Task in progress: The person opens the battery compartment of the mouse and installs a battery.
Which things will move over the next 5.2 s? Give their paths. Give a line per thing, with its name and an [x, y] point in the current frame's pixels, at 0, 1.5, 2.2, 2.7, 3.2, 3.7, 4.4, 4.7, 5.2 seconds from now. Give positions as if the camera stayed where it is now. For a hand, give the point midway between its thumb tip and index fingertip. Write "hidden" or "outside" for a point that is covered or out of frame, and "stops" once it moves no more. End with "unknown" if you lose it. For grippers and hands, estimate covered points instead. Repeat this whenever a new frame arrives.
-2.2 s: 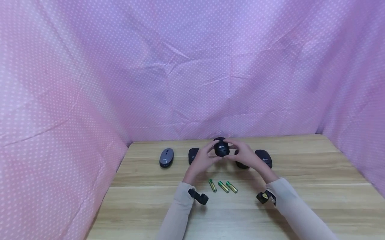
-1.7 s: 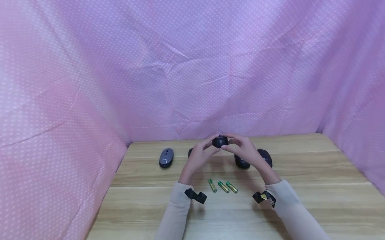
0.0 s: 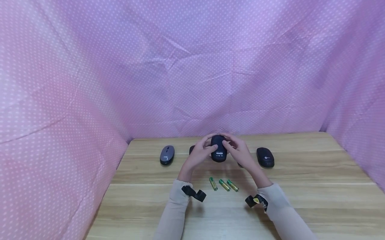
black wireless mouse: [219, 148] [218, 147] [216, 150] [207, 144] stops
black mouse battery cover: [220, 139] [219, 137] [224, 135] [227, 137] [220, 156] [221, 166] [221, 170] stops
left hand: [216, 140] [215, 140] [216, 144] [205, 137] [203, 136] [205, 137] stops
right hand: [221, 138] [221, 139] [227, 137] [229, 138] [223, 157] [222, 167] stops

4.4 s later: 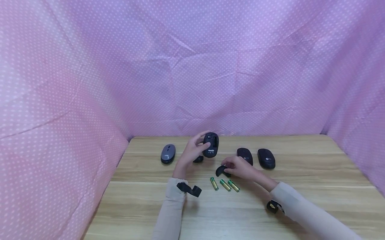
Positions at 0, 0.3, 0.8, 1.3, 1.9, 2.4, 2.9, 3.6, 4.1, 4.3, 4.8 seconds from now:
green and gold AA battery: [233, 186] [233, 186] [233, 186] [233, 186] [232, 184] [234, 181] [233, 177] [223, 146] stops
left hand: [209, 138] [209, 138] [209, 138] [208, 138] [207, 137] [207, 138] [208, 137] [209, 138] [213, 139] [214, 140] [217, 140]
right hand: [222, 169] [222, 169] [222, 169] [226, 177] [230, 187] [235, 184] [234, 177] [225, 143] [225, 139] stops

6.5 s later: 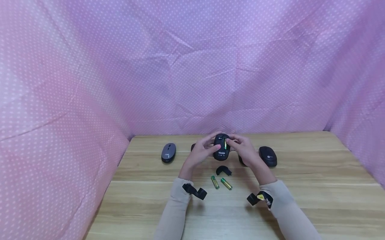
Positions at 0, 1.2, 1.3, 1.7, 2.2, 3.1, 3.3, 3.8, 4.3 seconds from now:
black wireless mouse: [221, 147] [216, 147] [215, 145] [208, 142] stops
black mouse battery cover: [224, 169] [224, 169] [224, 169] [224, 169] [222, 169] [222, 168] [223, 168] [224, 170] [224, 162]
green and gold AA battery: [226, 144] [220, 143] [219, 142] [212, 139] stops
left hand: [220, 139] [215, 137] [213, 136] [205, 134] stops
right hand: [225, 139] [220, 142] [220, 144] [222, 158] [221, 168] [224, 171] [225, 171] [227, 172] [226, 164]

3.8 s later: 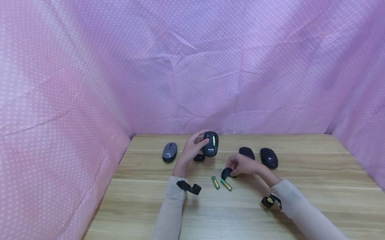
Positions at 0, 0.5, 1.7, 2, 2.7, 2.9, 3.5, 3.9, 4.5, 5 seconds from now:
black wireless mouse: [211, 144] [212, 145] [218, 149] [219, 149] [220, 148] [221, 147] [220, 147] stops
black mouse battery cover: [227, 172] [227, 164] [223, 136] [222, 136] [222, 135] [222, 134] [221, 135] stops
green and gold AA battery: [214, 141] [216, 141] [222, 145] [223, 146] [224, 146] [225, 145] hidden hidden hidden hidden
left hand: [207, 135] [208, 136] [216, 140] [217, 140] [217, 139] [217, 139] [216, 138] stops
right hand: [229, 174] [229, 166] [225, 138] [224, 138] [225, 137] [225, 136] [223, 136] [223, 136] [220, 138] [220, 139]

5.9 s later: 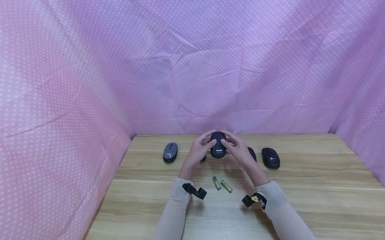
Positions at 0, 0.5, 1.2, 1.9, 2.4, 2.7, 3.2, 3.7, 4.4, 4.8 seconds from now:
black wireless mouse: [218, 145] [218, 145] [221, 144] [221, 144] [224, 142] [225, 143] [225, 147] [224, 151] [222, 154] [223, 156]
left hand: [214, 136] [215, 137] [215, 142] [215, 144] [218, 144] [220, 145] [223, 149] [223, 152] [222, 156] [223, 158]
right hand: [220, 136] [221, 137] [225, 141] [224, 144] [227, 143] [227, 144] [228, 148] [226, 153] [225, 157] [226, 159]

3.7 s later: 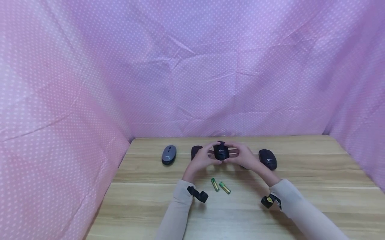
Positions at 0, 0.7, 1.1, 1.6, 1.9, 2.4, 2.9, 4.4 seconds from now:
left hand: [220, 153] [220, 157] [221, 159] [220, 160] [219, 160] [219, 160] [212, 153] [194, 158]
right hand: [224, 153] [223, 158] [223, 159] [222, 161] [222, 161] [222, 161] [219, 157] [199, 156]

